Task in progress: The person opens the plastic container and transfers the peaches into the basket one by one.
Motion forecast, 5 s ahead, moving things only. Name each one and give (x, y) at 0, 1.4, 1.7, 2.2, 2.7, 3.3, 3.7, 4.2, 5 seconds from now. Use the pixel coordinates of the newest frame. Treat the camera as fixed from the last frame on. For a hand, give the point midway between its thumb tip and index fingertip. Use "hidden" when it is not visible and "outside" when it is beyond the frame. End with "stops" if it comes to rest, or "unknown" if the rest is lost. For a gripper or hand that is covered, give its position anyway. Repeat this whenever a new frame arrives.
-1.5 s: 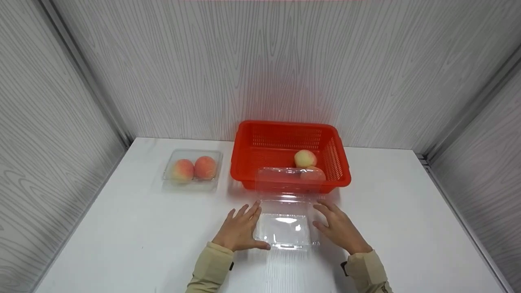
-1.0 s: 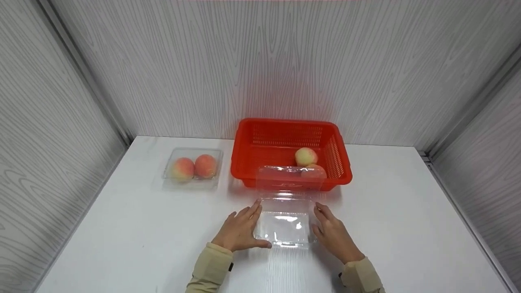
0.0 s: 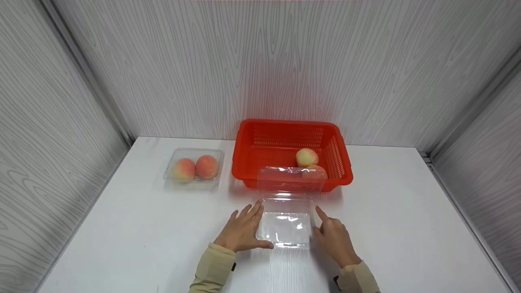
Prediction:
empty clear plastic clamshell container: (288, 207) (390, 192) (392, 186) (388, 180) (389, 176) stops
left hand: (264, 222) (240, 209) (237, 210) (238, 212) (235, 209) (229, 202) (225, 198) (221, 194) (213, 188)
right hand: (312, 213) (418, 201) (429, 193) (418, 202) (422, 197) (400, 178) (378, 171) (361, 170) (338, 165)

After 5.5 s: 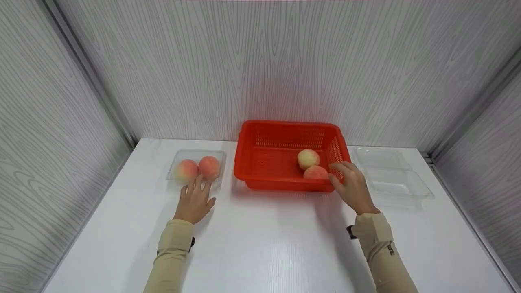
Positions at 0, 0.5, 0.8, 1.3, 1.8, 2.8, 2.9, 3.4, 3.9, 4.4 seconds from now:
left hand: (210, 186) (195, 179) (188, 177) (190, 174) (189, 175) (188, 178) (187, 179) (186, 182) (186, 181) (186, 177)
right hand: (325, 167) (314, 167) (306, 166) (280, 166) (264, 168) (208, 184) (203, 189) (206, 192) (210, 183) (215, 179)

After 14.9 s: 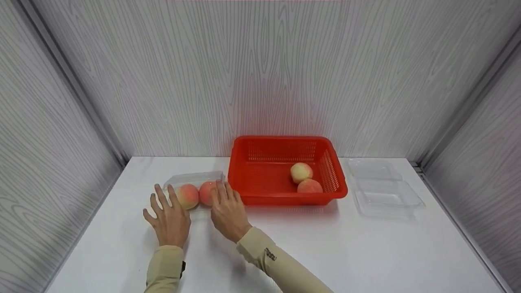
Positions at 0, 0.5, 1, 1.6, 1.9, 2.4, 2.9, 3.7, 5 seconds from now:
left hand: (173, 192) (184, 201) (202, 202) (201, 207) (202, 206) (204, 204) (203, 205) (203, 201) (192, 194)
right hand: (210, 192) (230, 189) (265, 184) (285, 180) (293, 182) (309, 181) (325, 177) stops

